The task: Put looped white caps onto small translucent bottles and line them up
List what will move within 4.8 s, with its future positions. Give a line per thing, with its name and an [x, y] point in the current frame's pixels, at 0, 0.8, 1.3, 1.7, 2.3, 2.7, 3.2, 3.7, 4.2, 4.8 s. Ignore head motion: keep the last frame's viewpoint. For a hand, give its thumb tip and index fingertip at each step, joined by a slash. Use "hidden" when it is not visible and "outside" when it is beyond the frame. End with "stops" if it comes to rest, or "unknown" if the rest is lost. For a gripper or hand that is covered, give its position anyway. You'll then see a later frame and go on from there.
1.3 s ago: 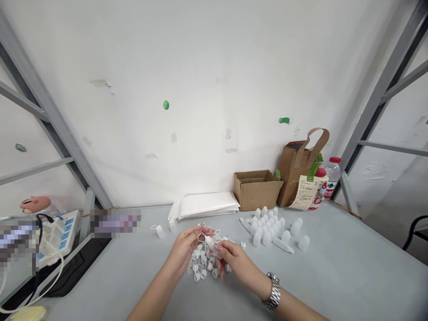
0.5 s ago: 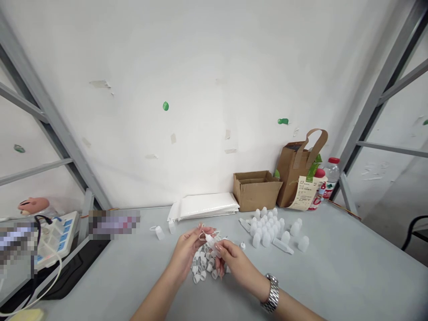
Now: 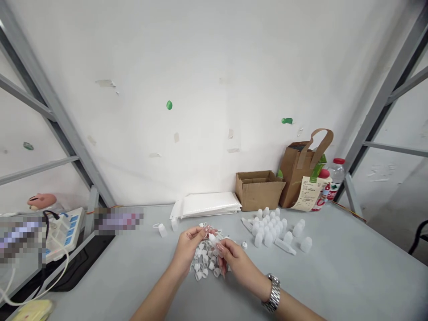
small translucent bottle with looped white cap: [215, 242] [140, 233] [147, 231] stops
small translucent bottle: hidden hidden hidden hidden hidden hidden hidden hidden [215, 281] [214, 268]
left hand: [209, 227]/[213, 232] [143, 225]/[142, 226] [153, 232]/[150, 225] [152, 215]/[133, 210] [203, 234]/[197, 241] [201, 243]/[198, 245] [200, 242]/[201, 243] [199, 238]/[199, 238] [195, 255]/[193, 249] [195, 236]/[195, 234]
right hand: [217, 242]/[218, 254] [218, 242]/[212, 243] [217, 243]/[211, 244] [252, 218]/[254, 221] [256, 223]/[261, 225] [256, 223]/[259, 227] [253, 223]/[258, 226] [251, 218]/[254, 224] [214, 282]/[211, 277] [214, 277]/[210, 269]

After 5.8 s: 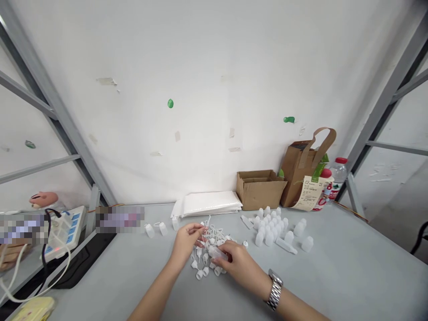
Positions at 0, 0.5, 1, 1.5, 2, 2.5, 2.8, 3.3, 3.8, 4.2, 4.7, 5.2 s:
small translucent bottle: [215, 252] [219, 245] [222, 240] [221, 240] [221, 238] [220, 240] stops
thin white plastic cap tether: [208, 222] [215, 222] [216, 220] [213, 222] [215, 227] [213, 229] [214, 229] [213, 226] [214, 222] [213, 222] stops
left hand: [208, 228]/[206, 229] [214, 230]/[214, 230] [217, 235]/[218, 227] [217, 233]/[221, 224] [211, 226]/[216, 227] [214, 231]/[211, 234] [214, 229]/[213, 231] [215, 231]/[213, 233] [217, 234]/[221, 230] [217, 234]/[224, 230] [216, 234]/[223, 231] [220, 235]/[227, 235]
right hand: [215, 258]/[222, 265] [217, 248]/[222, 258] [218, 243]/[217, 249] [220, 246]/[220, 248] [221, 245]/[220, 247] [220, 247]/[221, 251] [220, 247]/[220, 249] [220, 247]/[221, 251] [220, 247]/[220, 250] [221, 246]/[218, 241] [216, 246]/[220, 257] [216, 246]/[219, 257]

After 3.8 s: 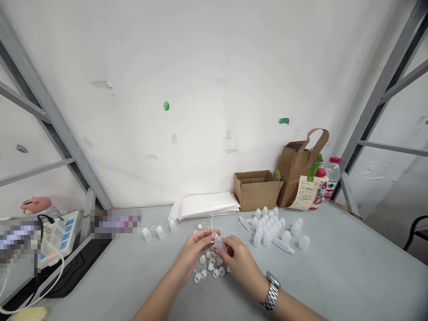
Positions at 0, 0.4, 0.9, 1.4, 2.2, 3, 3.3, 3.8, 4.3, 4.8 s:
right hand: [218, 249]/[218, 252] [219, 248]/[215, 243] [214, 248]/[218, 259] [213, 248]/[217, 260] [218, 251]/[211, 260] [214, 248]/[209, 248] [214, 248]/[218, 243] [215, 251]/[215, 254] [218, 246]/[218, 246] [226, 245]/[222, 248]

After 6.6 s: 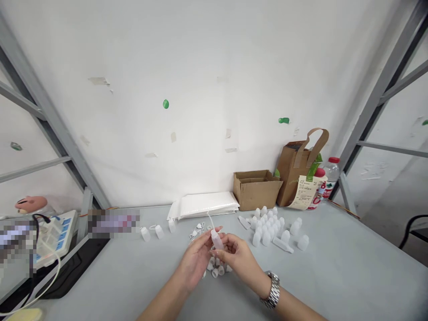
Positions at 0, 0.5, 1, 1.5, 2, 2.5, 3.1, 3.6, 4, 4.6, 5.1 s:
small translucent bottle: [217, 241] [217, 239] [220, 245] [228, 230] [224, 232] [221, 236] [219, 240] [218, 241] [218, 241] [220, 236] [219, 237]
thin white plastic cap tether: [211, 220] [216, 220] [208, 229] [225, 213] [220, 216] [217, 217] [205, 224] [203, 227] [203, 230] [214, 228] [211, 228]
left hand: [210, 231]/[219, 228] [217, 237]/[218, 229] [218, 236]/[221, 235] [209, 245]/[207, 242] [207, 244]/[212, 240] [210, 236]/[211, 234] [211, 231]/[210, 231] [211, 232]/[213, 234] [212, 234]/[213, 235] [213, 233]/[211, 228] [211, 231]/[210, 226]
right hand: [213, 250]/[218, 250] [215, 250]/[212, 247] [218, 252]/[223, 252] [223, 235]/[229, 238] [221, 239]/[225, 241] [218, 242]/[216, 242] [219, 244]/[216, 243] [221, 247]/[216, 239] [222, 246]/[216, 241] [224, 229]/[224, 245] [222, 232]/[220, 249]

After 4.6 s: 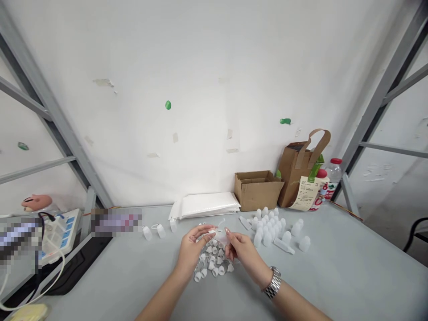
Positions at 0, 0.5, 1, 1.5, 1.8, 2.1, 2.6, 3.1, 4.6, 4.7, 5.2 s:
small translucent bottle: [221, 236] [220, 237] [218, 240] [218, 238] [218, 243] [217, 244] [215, 247] [214, 247] [217, 242] stops
thin white plastic cap tether: [215, 228] [212, 228] [211, 228] [211, 228] [211, 234] [210, 235] [206, 238] [205, 234] [206, 227] stops
white pointed bottle cap: [211, 231] [210, 231] [209, 230] [209, 230] [207, 234] [207, 236] [203, 239] [204, 243] [209, 235] stops
left hand: [214, 233]/[212, 228] [212, 231]/[211, 226] [211, 231]/[209, 226] [211, 230]/[210, 226] [215, 236]/[215, 232] [213, 236]/[214, 234] [210, 233]/[212, 237] [209, 230]/[209, 229] [203, 225]/[207, 226] stops
right hand: [225, 229]/[225, 245] [223, 231]/[221, 249] [220, 237]/[217, 247] [222, 235]/[219, 251] [218, 244]/[221, 249] [219, 248]/[221, 249] [219, 253]/[221, 253] [219, 253]/[219, 254] [217, 245]/[221, 250] [217, 246]/[221, 251] [217, 247]/[222, 255]

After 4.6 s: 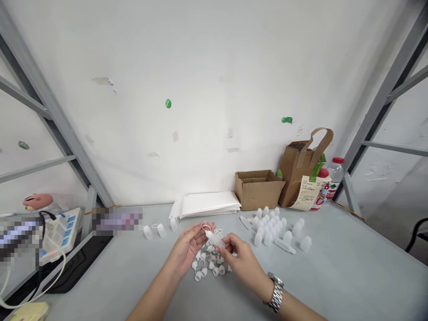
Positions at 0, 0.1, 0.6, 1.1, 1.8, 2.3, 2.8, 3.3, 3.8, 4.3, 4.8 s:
small translucent bottle: [217, 242] [217, 242] [217, 243] [216, 243] [216, 242] [217, 242] [216, 240] [187, 235] [140, 242] [143, 245] [143, 245]
white pointed bottle cap: [209, 235] [209, 235] [209, 235] [208, 236] [209, 235] [210, 236] [212, 234] [188, 232] [139, 239] stops
left hand: [203, 224]/[208, 226] [203, 224]/[208, 226] [203, 227]/[206, 224] [203, 226]/[205, 225] [202, 227]/[205, 224] [207, 226]/[209, 231] [211, 229]/[214, 227] [191, 237]/[191, 228] [144, 240]/[142, 237] [139, 231]/[123, 227] [220, 252]/[214, 244]
right hand: [217, 245]/[221, 250] [217, 245]/[221, 250] [217, 247]/[222, 254] [217, 248]/[222, 255] [217, 246]/[222, 254] [217, 247]/[223, 254] [218, 244]/[223, 252] [218, 249]/[214, 234] [215, 253]/[211, 246] [231, 235]/[227, 232] [266, 232]/[257, 234]

